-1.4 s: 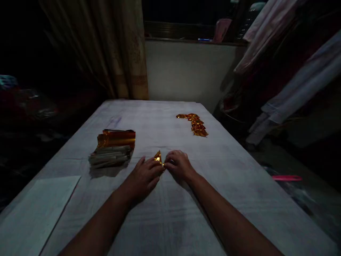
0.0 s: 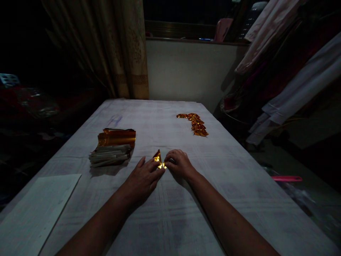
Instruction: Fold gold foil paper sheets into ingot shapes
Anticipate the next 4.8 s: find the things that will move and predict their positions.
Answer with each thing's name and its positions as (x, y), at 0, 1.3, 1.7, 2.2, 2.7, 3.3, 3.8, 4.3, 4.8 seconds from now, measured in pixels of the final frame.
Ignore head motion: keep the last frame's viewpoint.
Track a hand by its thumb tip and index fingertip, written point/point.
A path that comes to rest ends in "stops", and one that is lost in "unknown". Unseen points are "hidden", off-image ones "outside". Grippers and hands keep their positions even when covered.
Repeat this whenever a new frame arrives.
left hand: (155, 177)/(166, 171) (158, 173)/(160, 171) (153, 167)/(155, 167) (160, 174)/(163, 171) (160, 171)/(162, 173) (160, 175)/(166, 169) (161, 174)/(166, 170) (161, 175)/(165, 171) (159, 174)/(166, 168)
right hand: (166, 163)/(165, 162) (174, 156)/(170, 150) (178, 164)/(169, 161) (166, 170)/(165, 168) (165, 169)/(165, 168) (165, 166)/(166, 166) (168, 165)/(166, 164) stops

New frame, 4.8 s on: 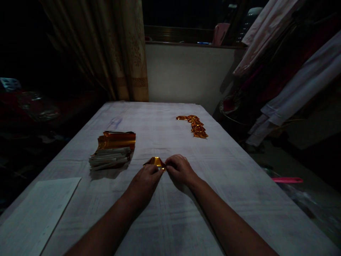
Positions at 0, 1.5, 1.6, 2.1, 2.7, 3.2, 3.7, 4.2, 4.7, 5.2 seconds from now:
left hand: (159, 177)/(166, 171) (146, 168)/(149, 163) (147, 169)/(150, 166) (148, 169)/(151, 164) (147, 173)/(150, 169) (148, 171)/(149, 170) (147, 170)/(149, 169) (147, 170)/(147, 171) (147, 166)/(146, 167) (147, 166)/(151, 164)
right hand: (168, 167)/(164, 165) (161, 171)/(158, 170) (161, 169)/(159, 169) (158, 174)/(161, 167) (162, 174)/(158, 172) (160, 175)/(157, 170) (161, 173)/(158, 171) (161, 169)/(159, 169) (163, 165)/(161, 164) (161, 164)/(158, 164)

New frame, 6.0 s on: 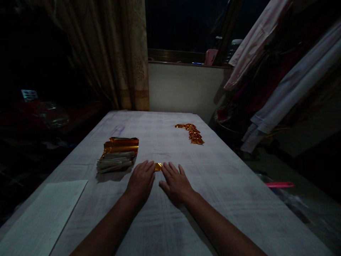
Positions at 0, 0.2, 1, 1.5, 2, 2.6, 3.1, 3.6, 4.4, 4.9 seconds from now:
folded gold foil paper: (158, 167) (158, 168) (161, 170) (162, 173) stops
left hand: (152, 174)/(157, 167) (154, 177)/(155, 167) (150, 172)/(153, 172) (153, 172)/(155, 171) (154, 181)/(158, 174) (154, 182)/(158, 173) (155, 182)/(159, 174) (160, 188)/(162, 177) (157, 183)/(160, 174) (155, 175)/(155, 167)
right hand: (159, 182)/(160, 167) (160, 181)/(161, 167) (168, 173)/(165, 172) (171, 167)/(168, 168) (164, 174)/(161, 166) (168, 179)/(170, 164) (168, 183)/(167, 167) (168, 183)/(168, 168) unknown

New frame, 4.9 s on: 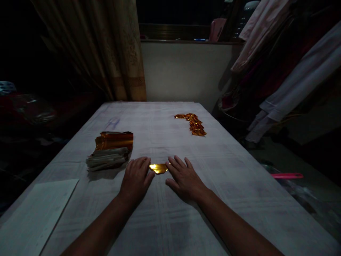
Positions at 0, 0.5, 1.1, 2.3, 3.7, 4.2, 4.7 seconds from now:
left hand: (151, 171)/(151, 162) (153, 172)/(152, 172) (154, 174)/(154, 171) (151, 171)/(153, 165) (154, 190)/(166, 181) stops
right hand: (166, 181)/(164, 163) (174, 174)/(170, 161) (170, 173)/(166, 171) (172, 171)/(167, 165) (166, 176)/(165, 174) (167, 174)/(163, 173) (164, 175)/(164, 171)

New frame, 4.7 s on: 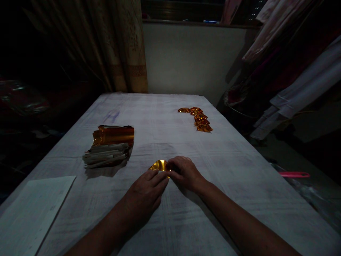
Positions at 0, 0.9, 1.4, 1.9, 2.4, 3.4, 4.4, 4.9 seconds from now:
left hand: (157, 190)/(173, 181) (150, 178)/(157, 171) (155, 176)/(158, 174) (153, 175)/(157, 173) (152, 180)/(159, 172) (155, 174)/(156, 174) (153, 170)/(159, 165) (160, 164)/(159, 163)
right hand: (167, 172)/(168, 168) (171, 178)/(166, 175) (169, 181)/(167, 175) (166, 184)/(166, 175) (167, 176)/(166, 178) (172, 174)/(166, 172) (170, 166)/(165, 164) (169, 165)/(170, 166)

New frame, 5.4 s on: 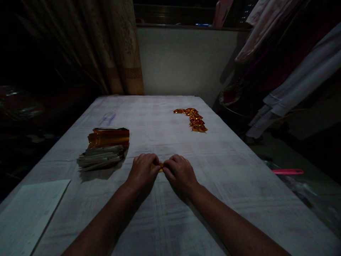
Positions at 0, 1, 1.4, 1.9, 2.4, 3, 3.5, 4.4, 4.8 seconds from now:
folded gold foil paper: (161, 168) (165, 163) (165, 163) (165, 163) (166, 163) (167, 162) (166, 154) stops
left hand: (158, 165)/(157, 166) (169, 165)/(164, 164) (170, 163)/(161, 168) (168, 164)/(162, 166) (171, 162)/(166, 166) (168, 165)/(166, 162) (165, 159)/(162, 160) stops
right hand: (164, 167)/(165, 168) (166, 166)/(164, 171) (166, 164)/(167, 174) (169, 164)/(164, 171) (168, 163)/(166, 173) (171, 158)/(169, 169) (177, 151)/(173, 159) (174, 155)/(171, 161) (172, 155)/(170, 162)

